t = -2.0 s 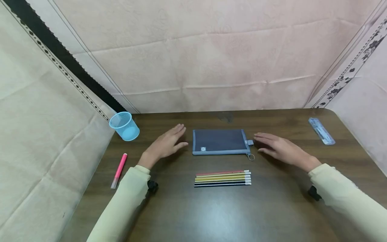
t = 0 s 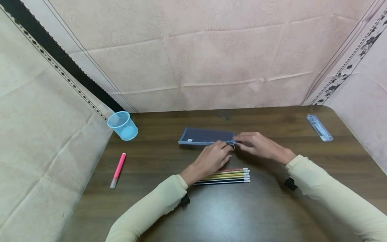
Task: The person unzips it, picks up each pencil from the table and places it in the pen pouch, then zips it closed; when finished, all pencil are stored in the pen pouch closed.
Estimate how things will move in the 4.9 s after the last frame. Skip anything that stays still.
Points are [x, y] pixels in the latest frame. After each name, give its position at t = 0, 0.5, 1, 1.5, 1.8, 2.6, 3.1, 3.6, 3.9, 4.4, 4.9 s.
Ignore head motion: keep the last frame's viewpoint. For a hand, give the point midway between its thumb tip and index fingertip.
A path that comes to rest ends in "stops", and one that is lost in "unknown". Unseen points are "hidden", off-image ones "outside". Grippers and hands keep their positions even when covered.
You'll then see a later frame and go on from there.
blue mesh pen pouch: [208, 136] [206, 137] [205, 136] [213, 136] [218, 136] [221, 136] [221, 138] [221, 140] [221, 139] stops
left hand: [230, 153] [230, 148] [227, 142] [215, 141] [204, 140] [187, 137] [208, 143] [206, 138] stops
right hand: [233, 143] [234, 144] [236, 145] [239, 145] [244, 144] [250, 143] [248, 144] [241, 144] [224, 161] [220, 170] [219, 171]

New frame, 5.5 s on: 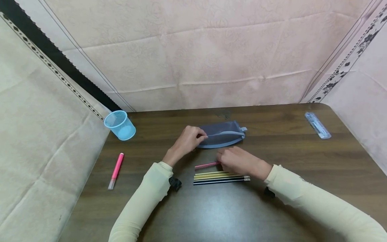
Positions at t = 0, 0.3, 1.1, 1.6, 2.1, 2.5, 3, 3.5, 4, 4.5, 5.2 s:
red pencil: [220, 163] [222, 159] [222, 163] [223, 149] [219, 138] [222, 133] hidden hidden hidden hidden hidden
yellow pencil: [221, 172] [221, 172] [221, 172] [221, 172] [221, 172] [221, 172] [221, 172] [221, 172] [221, 172] [219, 170] [219, 163]
right hand: [220, 164] [220, 161] [219, 160] [223, 144] [221, 136] [217, 132] [219, 135] [216, 162] [220, 173] [217, 172] [217, 165]

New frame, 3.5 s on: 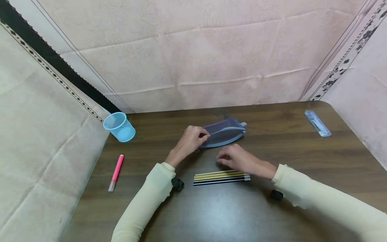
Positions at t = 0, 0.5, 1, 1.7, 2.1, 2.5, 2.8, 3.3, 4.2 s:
yellow pencil: [221, 172] [221, 172] [219, 170] [218, 163] [220, 164] [225, 169] [222, 152] [215, 138] [220, 132]
right hand: [216, 162] [220, 174] [217, 172] [216, 165] [217, 164] [218, 164] [221, 147] [219, 133] [218, 130]

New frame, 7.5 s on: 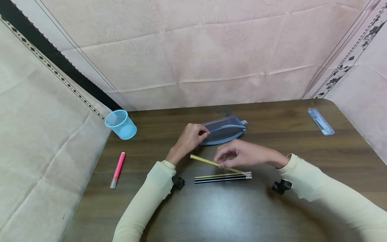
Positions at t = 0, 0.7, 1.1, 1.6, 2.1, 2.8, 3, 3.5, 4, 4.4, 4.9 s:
yellow pencil: [220, 165] [224, 157] [219, 140] [220, 131] hidden hidden hidden hidden hidden hidden hidden
yellow pencil: [223, 175] [223, 175] [223, 175] [223, 175] [223, 175] [223, 175] [223, 175] [223, 175] [220, 172] [221, 168] [220, 167]
right hand: [217, 166] [221, 152] [221, 135] [219, 129] [217, 127] [213, 148] [214, 165] [221, 175] [220, 173] [221, 169] [219, 167]

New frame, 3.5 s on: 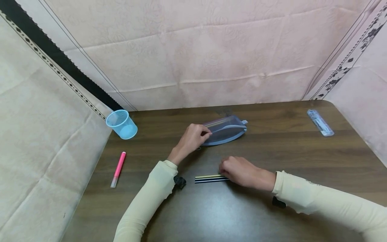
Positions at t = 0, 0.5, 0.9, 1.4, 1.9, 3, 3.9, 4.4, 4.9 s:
yellow pencil: [221, 175] [220, 172] [221, 168] [220, 167] [217, 161] [220, 140] [222, 129] hidden hidden
right hand: [221, 175] [220, 173] [221, 169] [219, 167] [215, 163] [222, 135] [218, 127] [210, 145] [219, 175]

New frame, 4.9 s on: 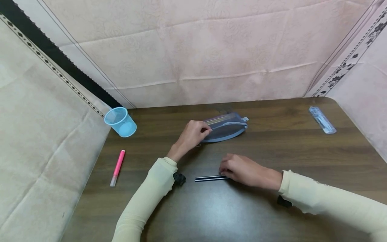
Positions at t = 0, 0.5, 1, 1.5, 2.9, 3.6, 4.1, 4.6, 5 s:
black pencil: [222, 176] [222, 175] [225, 168] [220, 167] [216, 134] [222, 129] hidden hidden hidden
right hand: [220, 174] [221, 175] [221, 170] [217, 168] [223, 127] [223, 125] [212, 151] [218, 178] [219, 181]

